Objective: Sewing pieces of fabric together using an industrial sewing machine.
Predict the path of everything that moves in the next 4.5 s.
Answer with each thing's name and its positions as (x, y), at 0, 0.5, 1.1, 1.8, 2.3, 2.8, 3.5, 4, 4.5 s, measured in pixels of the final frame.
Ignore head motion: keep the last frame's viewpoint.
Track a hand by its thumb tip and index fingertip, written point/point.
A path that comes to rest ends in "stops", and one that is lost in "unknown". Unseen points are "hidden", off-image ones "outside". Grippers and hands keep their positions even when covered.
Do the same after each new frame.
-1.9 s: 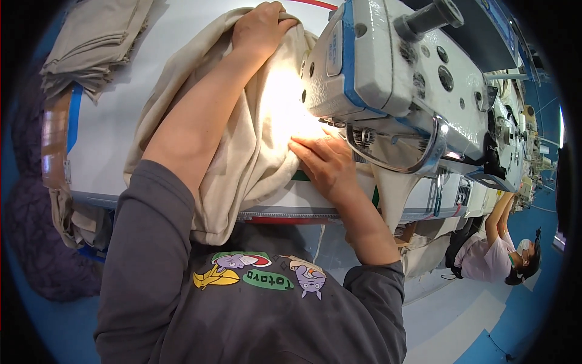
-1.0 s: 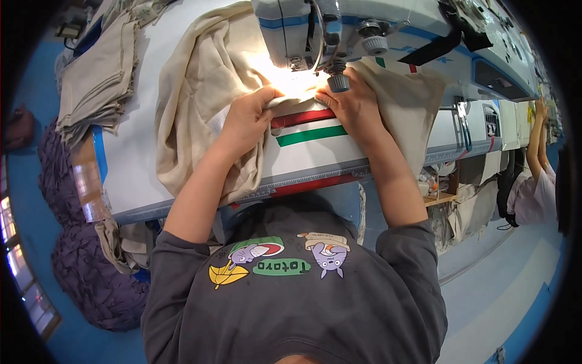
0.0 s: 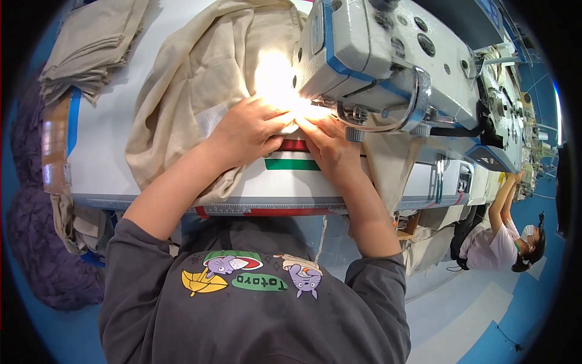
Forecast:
beige fabric cover with attached panel: (218, 77) (218, 74) (215, 74) (187, 155) (66, 227) (69, 221) stops
beige fabric cover with white strip: hidden hidden hidden hidden (145, 211) (145, 211) (133, 229) (98, 207) (153, 125)
left hand: (276, 136)/(294, 119) (281, 124)/(290, 109) (279, 127)/(291, 115) (223, 214)/(206, 161) (36, 251)/(33, 247) (124, 213)/(118, 209) (115, 230)/(120, 227) (19, 238)/(16, 216) (97, 207)/(85, 194)
right hand: (306, 135)/(300, 121) (327, 119)/(328, 109) (363, 106)/(355, 93) (281, 234)/(268, 231) (250, 195)/(243, 192) (247, 174)/(240, 171) (242, 175)/(231, 173) (228, 170)/(221, 163) (218, 182)/(206, 181)

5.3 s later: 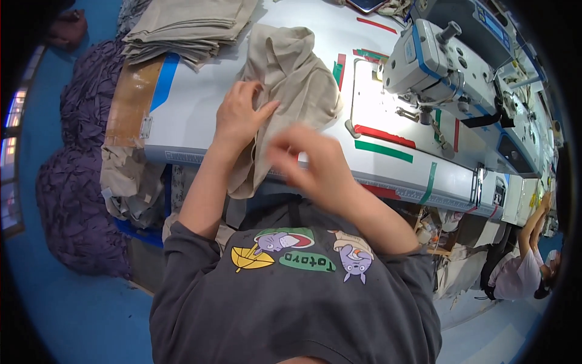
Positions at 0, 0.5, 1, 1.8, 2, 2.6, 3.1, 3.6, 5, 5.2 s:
beige fabric cover with white strip: (286, 91) (259, 93) (250, 124) (246, 71) (244, 96) (243, 66) (243, 75) (242, 59) (246, 64) (247, 97)
left hand: (266, 102)/(256, 91) (225, 79)/(233, 75) (159, 90)/(176, 73) (200, 95)/(210, 77) (195, 111)/(207, 89) (150, 101)/(146, 86) (274, 165)/(236, 138) (201, 117)/(182, 88) (167, 158)/(171, 134) (163, 167)/(166, 154)
right hand: (278, 171)/(283, 154) (261, 108)/(260, 104) (273, 89)/(271, 75) (257, 149)/(245, 117) (290, 96)/(309, 94) (283, 108)/(274, 95) (235, 73)/(218, 75) (222, 97)/(210, 76) (275, 43)/(283, 23) (231, 88)/(229, 64)

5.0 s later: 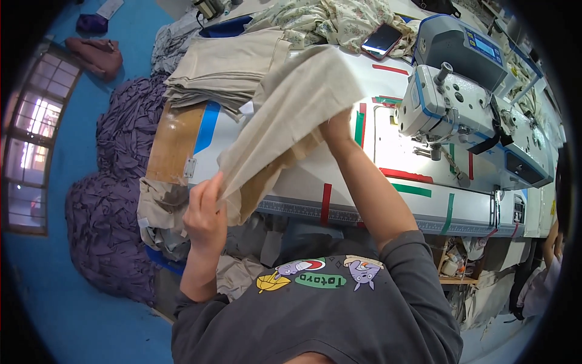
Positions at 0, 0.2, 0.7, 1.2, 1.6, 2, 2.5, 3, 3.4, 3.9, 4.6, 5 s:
beige fabric cover with white strip: (282, 118) (284, 148) (304, 153) (252, 149) (275, 148) (296, 164) (338, 184) (343, 180) (345, 170) (340, 169) (333, 151) (329, 151)
left hand: (215, 197)/(222, 176) (214, 204)/(220, 192) (241, 192)/(239, 180) (157, 230)/(146, 224) (328, 168)/(342, 127) (334, 99)/(341, 94) (384, 138)/(378, 130) (375, 126)/(377, 122) (368, 177)/(378, 166) (341, 157)/(347, 140) (333, 176)/(337, 127) (387, 194)/(395, 157)
right hand: (305, 99)/(310, 80) (270, 139)/(268, 118) (294, 140)/(282, 109) (298, 112)/(290, 92) (289, 136)/(288, 114) (325, 213)/(317, 201) (383, 209)/(381, 194) (395, 175)/(394, 164) (401, 163)/(408, 154) (405, 151)/(413, 147) (412, 145)/(419, 134) (411, 159)/(420, 150)

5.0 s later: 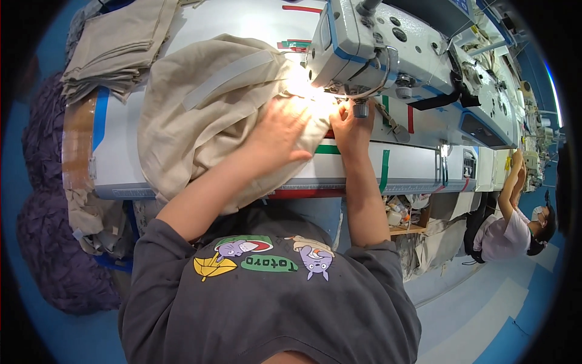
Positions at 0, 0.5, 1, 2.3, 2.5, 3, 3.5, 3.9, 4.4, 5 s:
left hand: (303, 155)/(310, 111) (280, 164)/(302, 132) (299, 154)/(291, 147) (295, 153)/(286, 148) (297, 152)/(288, 144) (287, 142)/(279, 141) (286, 139)/(284, 132) (288, 146)/(311, 126) (312, 133)/(318, 108) (315, 129)/(317, 105)
right hand: (333, 110)/(344, 100) (329, 127)/(319, 114) (319, 132)/(316, 126) (314, 125)/(315, 119) (315, 122)/(316, 118) (313, 125)/(314, 120) (311, 117)/(315, 115) (316, 114)/(324, 99) (333, 90)/(338, 76) (337, 96)/(340, 85)

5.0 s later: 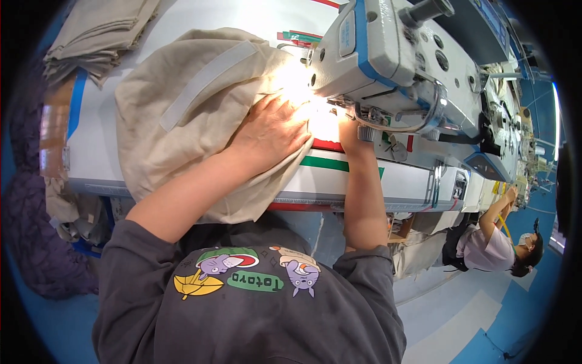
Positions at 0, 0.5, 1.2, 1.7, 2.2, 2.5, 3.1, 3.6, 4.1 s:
beige fabric cover with white strip: (214, 114) (216, 125) (223, 138) (221, 132) (216, 132) (218, 129) (231, 132) (220, 132) (220, 126)
left hand: (307, 136)/(313, 109) (300, 131)/(307, 106) (293, 142)/(304, 127) (289, 143)/(305, 132) (297, 153)/(316, 136) (291, 154)/(311, 130) (316, 153)/(321, 148) (274, 137)/(279, 131) (278, 111)/(276, 108)
right hand: (336, 100)/(341, 88) (252, 219)/(234, 205) (285, 246)/(278, 239) (311, 213)/(309, 197) (323, 174)/(340, 142) (309, 174)/(302, 157) (335, 166)/(333, 150) (290, 184)/(307, 183) (296, 180)/(311, 186)

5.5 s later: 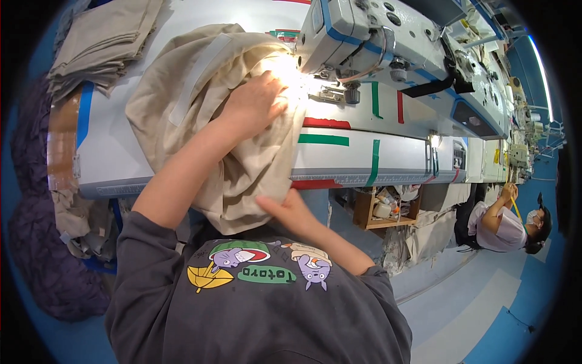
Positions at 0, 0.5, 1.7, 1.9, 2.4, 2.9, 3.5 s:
beige fabric cover with white strip: (223, 118) (228, 129) (234, 127) (233, 121) (229, 106) (226, 135) (223, 135)
left hand: (282, 103)/(279, 91) (259, 136)/(255, 120) (277, 56)/(281, 43) (274, 36)/(273, 25) (268, 142)/(280, 113) (258, 151)/(271, 128) (119, 36)/(122, 28)
right hand: (258, 200)/(254, 196) (276, 224)/(290, 229) (301, 152)/(311, 160) (302, 153)/(313, 161) (290, 203)/(282, 193) (293, 212)/(294, 210) (328, 168)/(323, 183)

